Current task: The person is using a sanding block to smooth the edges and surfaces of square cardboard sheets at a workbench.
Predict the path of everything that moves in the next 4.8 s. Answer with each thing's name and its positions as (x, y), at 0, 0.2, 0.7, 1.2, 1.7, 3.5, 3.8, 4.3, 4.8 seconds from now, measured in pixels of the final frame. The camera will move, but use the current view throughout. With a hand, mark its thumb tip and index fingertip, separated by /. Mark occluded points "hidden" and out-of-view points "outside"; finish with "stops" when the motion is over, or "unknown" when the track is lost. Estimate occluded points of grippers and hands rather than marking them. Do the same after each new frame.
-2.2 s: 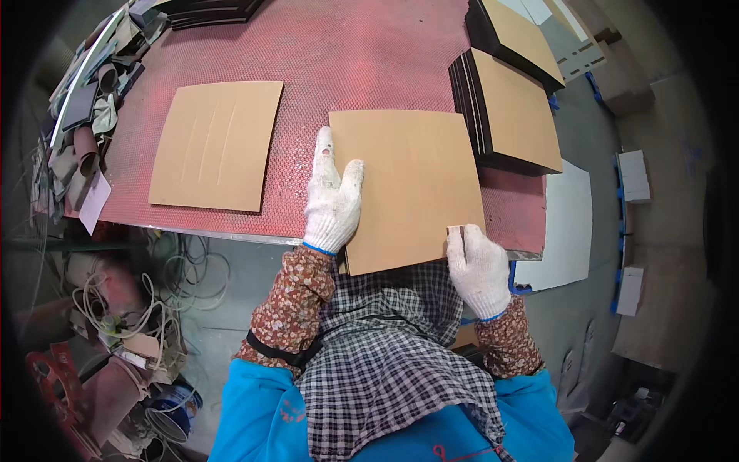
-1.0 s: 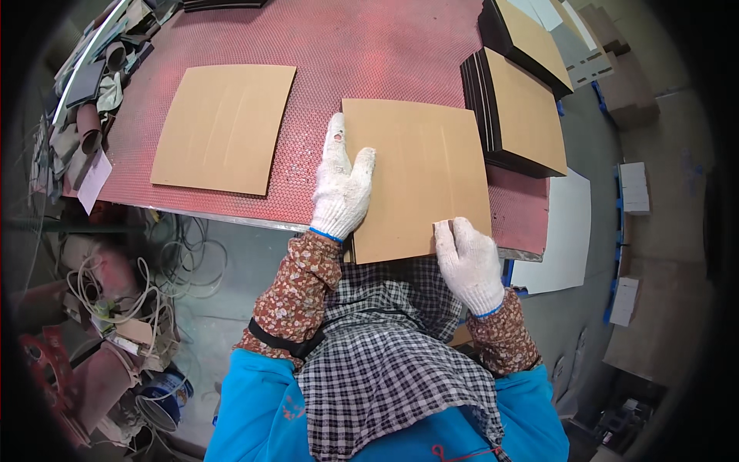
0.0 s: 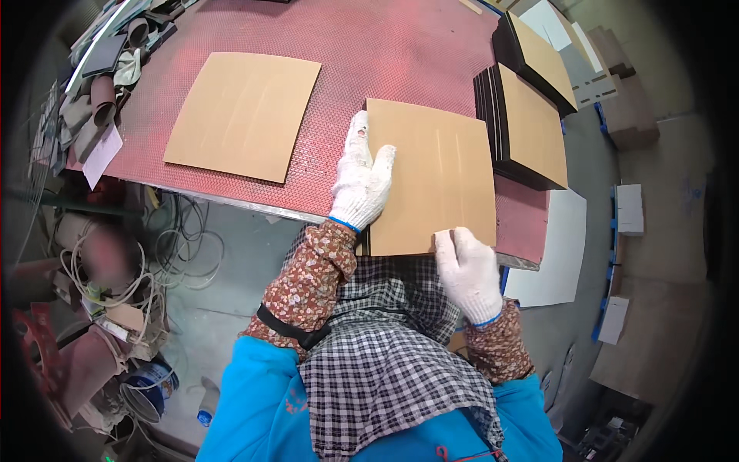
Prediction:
small white sanding block: (441, 236) (430, 223) (427, 116) (434, 231) (427, 145) (323, 166) (277, 168) (276, 159) (467, 237)
square grooved cardboard sheet: (432, 178) (431, 177) (431, 175) (432, 174) hidden (265, 116) (247, 115) (243, 113) (239, 114)
right hand: (439, 240)/(446, 244) (426, 227)/(436, 234) (423, 119)/(431, 131) (431, 232)/(439, 241) (427, 146)/(435, 159) (343, 146)/(339, 152) (275, 159)/(287, 165) (278, 155)/(287, 161) (465, 236)/(470, 241)

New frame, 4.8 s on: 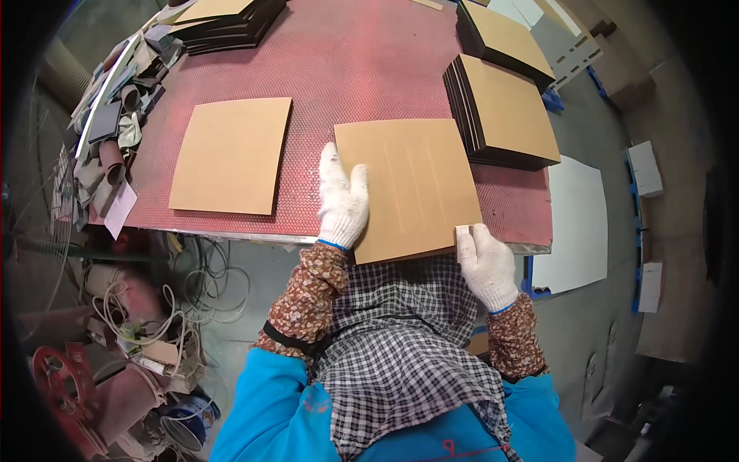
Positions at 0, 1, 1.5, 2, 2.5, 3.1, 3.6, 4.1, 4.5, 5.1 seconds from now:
small white sanding block: (463, 233) (437, 146) (439, 232) (418, 138) (438, 219) (412, 193) (402, 144) (462, 218) (453, 212) (282, 206)
square grooved cardboard sheet: (408, 188) (406, 189) (412, 186) (409, 187) (410, 184) (412, 180) (413, 179) (416, 179) (394, 177) (242, 156)
right hand: (460, 233)/(468, 237) (437, 153)/(447, 159) (438, 235)/(448, 240) (417, 147)/(425, 149) (434, 220)/(444, 225) (408, 197)/(418, 201) (401, 148)/(413, 157) (457, 208)/(464, 207) (460, 202)/(457, 207) (281, 196)/(286, 194)

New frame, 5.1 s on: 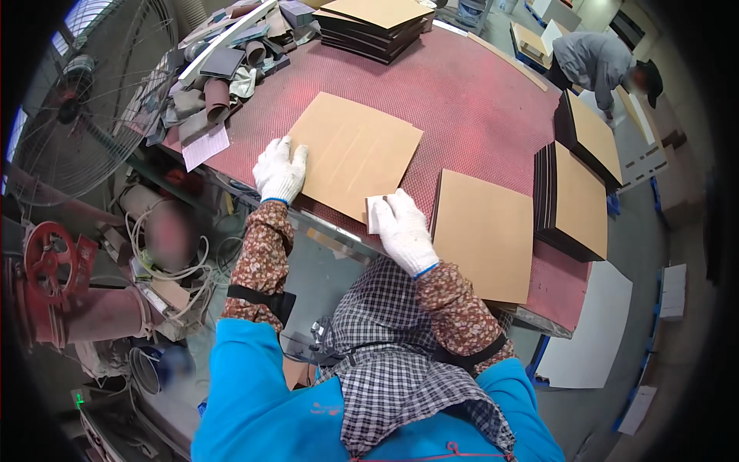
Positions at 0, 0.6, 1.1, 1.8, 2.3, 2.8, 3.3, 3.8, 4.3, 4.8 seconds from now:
small white sanding block: (375, 214) (490, 270) (505, 289) (513, 200) (505, 300) (495, 266) (501, 211) (483, 289) (483, 241) (484, 216)
left hand: (303, 148)/(287, 140) (399, 194)/(383, 165) (448, 224)/(434, 188) (449, 227)/(438, 192) (449, 226)/(437, 191) (451, 227)/(439, 192) (452, 226)/(442, 192) stops
right hand: (380, 204)/(381, 205) (497, 262)/(491, 264) (504, 289)/(510, 297) (511, 204)/(517, 210) (501, 301)/(505, 305) (491, 270)/(496, 274) (499, 214)/(504, 222) (480, 291)/(484, 295) (478, 245)/(482, 249) (484, 217)/(488, 227)

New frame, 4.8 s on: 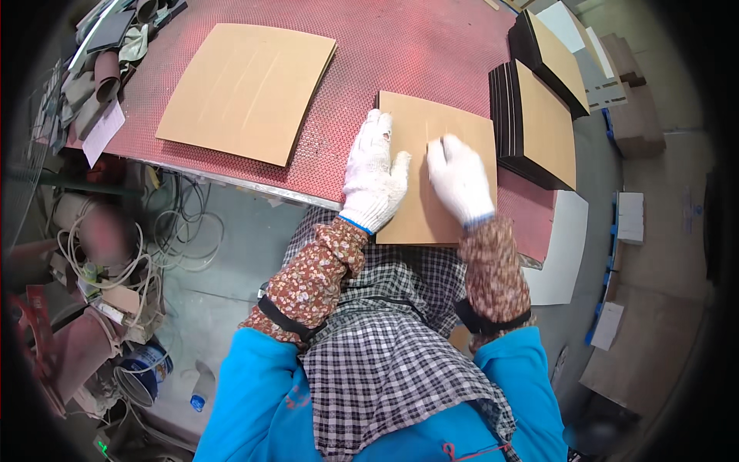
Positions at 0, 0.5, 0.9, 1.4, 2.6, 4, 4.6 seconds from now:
small white sanding block: (435, 143) (438, 231) (436, 196) (434, 122) (446, 214) (458, 232) (461, 181)
square grooved cardboard sheet: (436, 170) (440, 171) (438, 172) (435, 173) (398, 146) (249, 85) (249, 85)
square grooved cardboard sheet: hidden hidden hidden hidden (487, 176) (434, 177) (431, 176)
right hand: (436, 144)/(441, 155) (438, 237)/(439, 232) (431, 201)/(437, 206) (433, 124)/(437, 132) (460, 206)/(452, 206) (460, 231)/(464, 239) (460, 185)/(464, 193)

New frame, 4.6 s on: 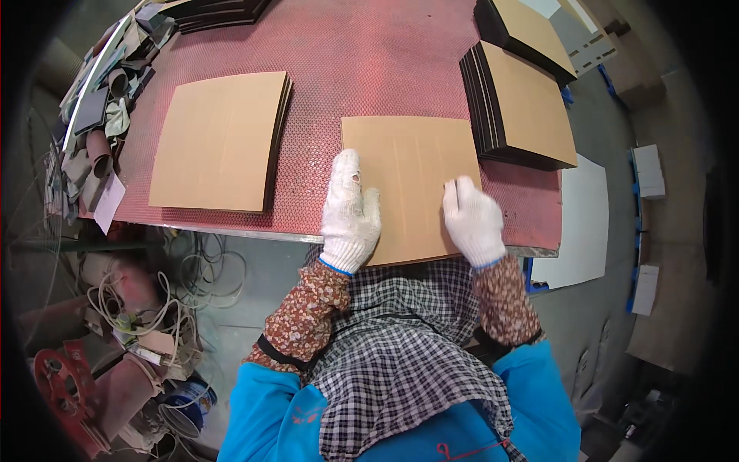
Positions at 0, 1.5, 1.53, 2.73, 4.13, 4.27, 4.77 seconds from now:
small white sanding block: (450, 184) (425, 133) (427, 131) (409, 138) (469, 213) (431, 200) (274, 189)
square grooved cardboard sheet: (412, 188) (412, 184) (413, 183) hidden (395, 175) (340, 159) (225, 134)
right hand: (449, 189)/(456, 195) (430, 155)/(436, 153) (430, 148)/(435, 145) (406, 149)/(414, 150) (475, 200)/(461, 205) (439, 185)/(425, 186) (272, 177)/(274, 179)

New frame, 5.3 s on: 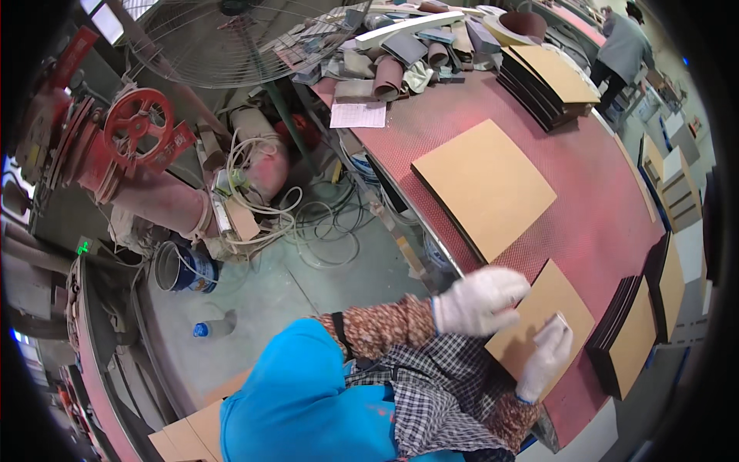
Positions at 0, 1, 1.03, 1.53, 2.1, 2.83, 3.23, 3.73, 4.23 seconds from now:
small white sanding block: (554, 325) (533, 376) (533, 376) (575, 313) (525, 383) (564, 311) (548, 338) (518, 358) (561, 292)
left hand: (511, 311)/(526, 281) (521, 316)/(528, 277) (522, 316)/(528, 278) (521, 320)/(527, 281) (522, 317)/(527, 279) (524, 322)/(529, 283) (526, 319)/(530, 281) (521, 310)/(530, 281) (522, 312)/(530, 284)
right hand: (559, 323)/(552, 315) (532, 376)/(530, 384) (533, 375)/(531, 383) (574, 314)/(572, 324) (526, 381)/(525, 390) (562, 314)/(561, 321) (547, 337)/(545, 347) (517, 357)/(515, 367) (561, 291)/(560, 301)

